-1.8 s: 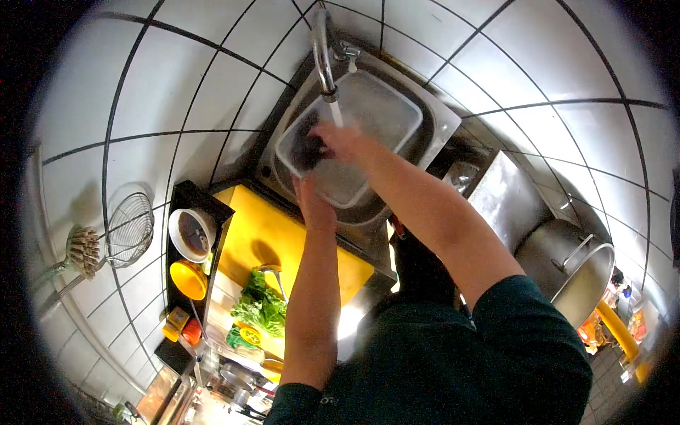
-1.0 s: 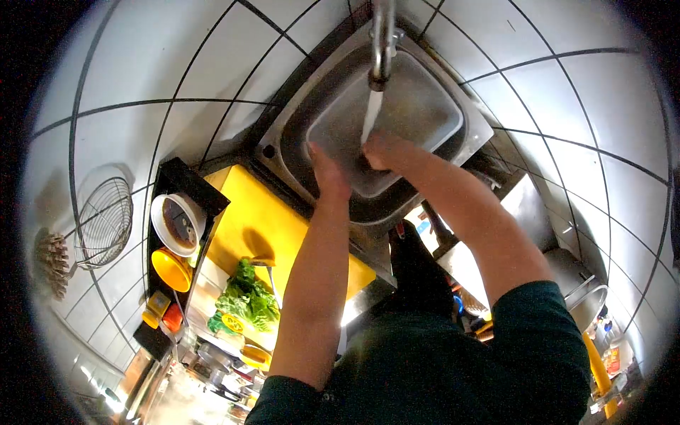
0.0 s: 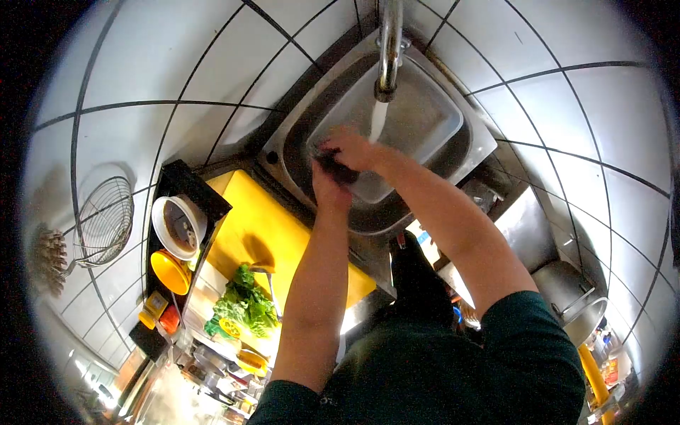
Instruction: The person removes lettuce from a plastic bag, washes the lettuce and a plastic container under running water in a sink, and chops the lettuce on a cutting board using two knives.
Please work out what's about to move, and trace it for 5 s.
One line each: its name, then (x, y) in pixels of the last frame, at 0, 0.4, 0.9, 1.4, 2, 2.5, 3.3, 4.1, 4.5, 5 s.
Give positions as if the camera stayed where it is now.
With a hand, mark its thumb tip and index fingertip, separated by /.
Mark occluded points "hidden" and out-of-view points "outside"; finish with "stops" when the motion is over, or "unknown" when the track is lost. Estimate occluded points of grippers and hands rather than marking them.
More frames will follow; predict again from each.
translucent plastic container: (387, 127) (389, 133) (379, 135) (361, 139) (379, 147) (381, 138) (375, 150) (371, 136) (371, 166) (380, 200)
steel wool scrubber: (336, 167) (403, 151) (392, 132) (365, 163) (357, 124) (362, 129) (369, 136) stops
left hand: (310, 156)/(331, 142) (320, 152)/(325, 150) (327, 159)/(320, 147) (303, 171)/(284, 142) (329, 175)/(316, 160) (370, 111)/(379, 116) (389, 213)/(386, 205) (298, 165)/(312, 155) (305, 182)/(319, 171) (314, 198)/(321, 193)
right hand: (336, 155)/(321, 146) (386, 172)/(381, 166) (392, 145)/(389, 135) (382, 173)/(373, 169) (367, 110)/(376, 109) (380, 114)/(368, 121) (447, 70)/(443, 62) (453, 161)/(454, 148) (448, 189)/(420, 177) (449, 228)/(427, 210)

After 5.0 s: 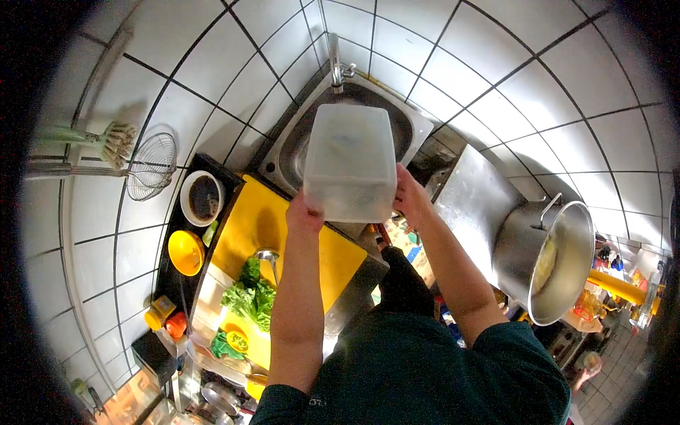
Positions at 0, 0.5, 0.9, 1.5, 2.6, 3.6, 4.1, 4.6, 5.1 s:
translucent plastic container: (350, 163) (351, 167) (370, 163) (494, 178) (489, 174) stops
metal ladle with yellow handle: (272, 266) (272, 266) (272, 266) (272, 266) (295, 295) (225, 414) stops
head of green lettuce: (251, 296) (251, 296) (251, 296) (251, 296) (251, 296) (254, 300) (265, 281) (270, 282) (269, 276)
large kitchen knife: hidden hidden hidden hidden (230, 377) (230, 377) (225, 377) (222, 367) (257, 343)
left hand: (304, 187)/(310, 183) (305, 189)/(310, 184) (321, 182)/(332, 178) (456, 231)/(460, 216) (276, 391)/(272, 388) (237, 420)/(242, 418) (251, 397)/(236, 402) (251, 379)/(237, 377) (294, 388)/(281, 386)
right hand: (399, 163)/(386, 170) (404, 170)/(388, 174) (446, 195)/(429, 192) (480, 202)/(494, 188) (304, 319)/(309, 319) (255, 321)/(266, 289) (288, 301)/(272, 273) (305, 300)/(276, 291) (298, 294)/(283, 286)

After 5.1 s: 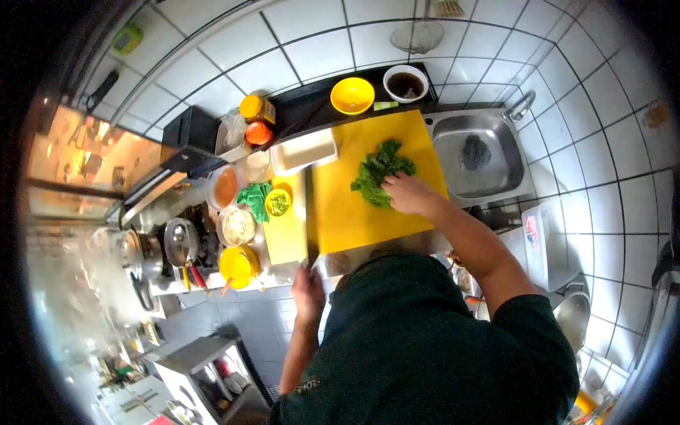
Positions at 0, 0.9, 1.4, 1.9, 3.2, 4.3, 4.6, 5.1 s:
large kitchen knife: (310, 212) (371, 161) (377, 148) (374, 159) (388, 162) (391, 171) (393, 173) (399, 163)
left hand: (316, 270)/(309, 257) (344, 205)/(357, 176) (344, 192)/(357, 166) (345, 194)/(359, 169) (352, 206)/(368, 179) (354, 213)/(368, 187) (355, 216)/(370, 189) (358, 217)/(372, 188)
right hand: (395, 201)/(388, 188) (413, 207)/(396, 190) (417, 196)/(397, 187) (415, 195)/(398, 189) (416, 198)/(399, 190) (414, 201)/(402, 193) (412, 197)/(404, 182) (428, 208)/(421, 190)

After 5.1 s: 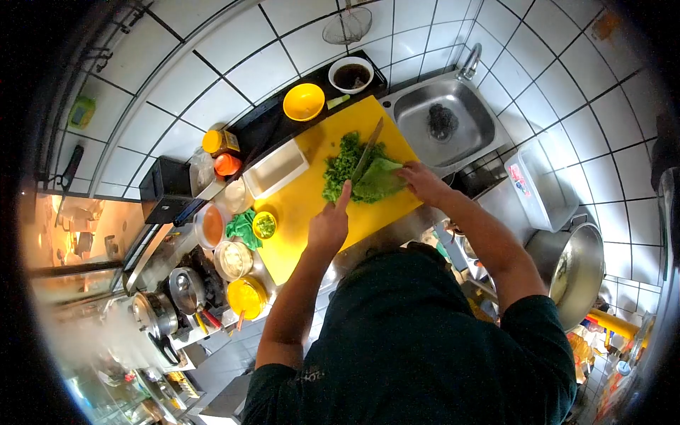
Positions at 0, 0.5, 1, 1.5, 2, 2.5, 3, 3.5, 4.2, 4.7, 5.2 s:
head of green lettuce: (361, 171) (359, 172) (353, 169) (353, 170) (352, 170) (349, 170) (350, 170) (349, 171) (352, 172) (353, 172) (347, 170)
large kitchen knife: (367, 152) (365, 169) (361, 172) (350, 174) (357, 167) (358, 168) (358, 175) (363, 175) (369, 179) (375, 171) (357, 168)
left hand: (341, 215)/(346, 183) (343, 218)/(349, 189) (344, 219)/(349, 189) (343, 213)/(338, 202) (339, 212)/(337, 209) (339, 212)/(337, 209) (344, 212)/(341, 209) (347, 213)/(345, 211) (352, 215)/(349, 211) (355, 217)/(352, 215) (339, 212)/(336, 212)
right hand: (408, 187)/(395, 171) (394, 197)/(385, 179) (382, 200)/(378, 181) (385, 193)/(377, 177) (385, 184)/(375, 174) (384, 181)/(374, 173) (385, 182)/(374, 174) (383, 181)/(372, 175) (387, 183)/(378, 175) (391, 188)/(384, 178) (390, 187)/(394, 171)

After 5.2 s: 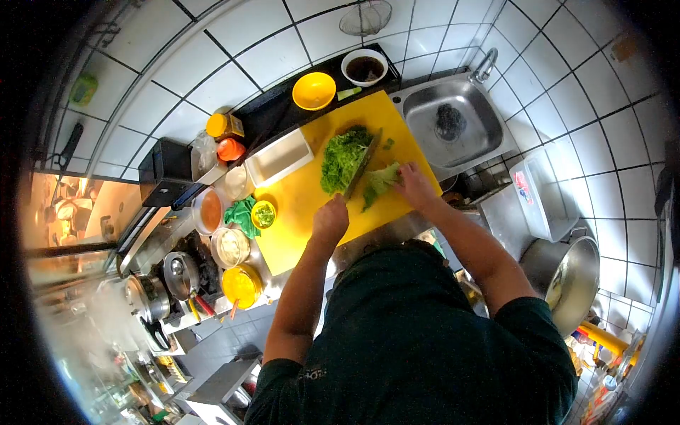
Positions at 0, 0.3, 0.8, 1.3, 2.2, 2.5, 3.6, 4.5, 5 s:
large kitchen knife: (363, 163) (363, 155) (364, 162) (369, 165) (382, 158) (381, 160) (372, 161) (369, 167) (366, 173)
left hand: (342, 206)/(339, 205) (345, 204)/(341, 205) (351, 208)/(348, 208) (355, 209)/(352, 207) (360, 208)/(356, 206) (361, 210)/(357, 208) stops
right hand: (395, 184)/(401, 168) (387, 175)/(396, 170) (391, 183)/(391, 175) (389, 184)/(389, 178) (389, 182)/(385, 175) (387, 183)/(386, 176) (387, 177)/(379, 168) stops

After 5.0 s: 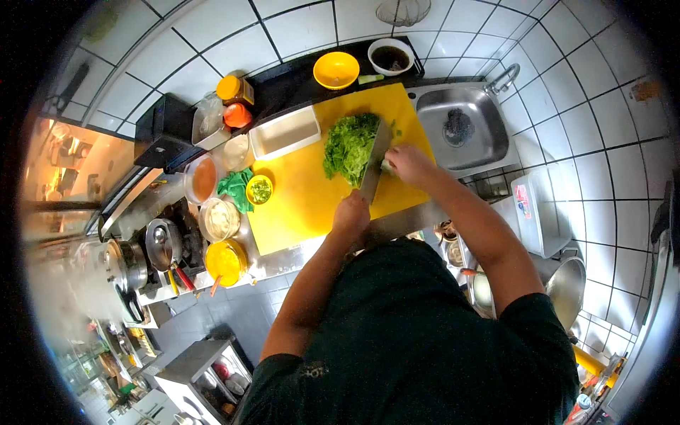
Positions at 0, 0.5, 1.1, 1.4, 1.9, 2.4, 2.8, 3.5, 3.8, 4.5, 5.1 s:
large kitchen knife: (375, 161) (374, 158) (376, 161) (377, 166) (372, 165) (375, 164) (373, 163) (369, 163) (382, 148) (394, 150) (392, 157)
right hand: (395, 166)/(390, 161) (395, 171)/(396, 164) (395, 169)/(397, 164) (394, 169)/(396, 164) (390, 175)/(391, 166) (386, 187)/(390, 165) (388, 188)/(386, 173) (398, 169)/(396, 157) (400, 169)/(396, 157) stops

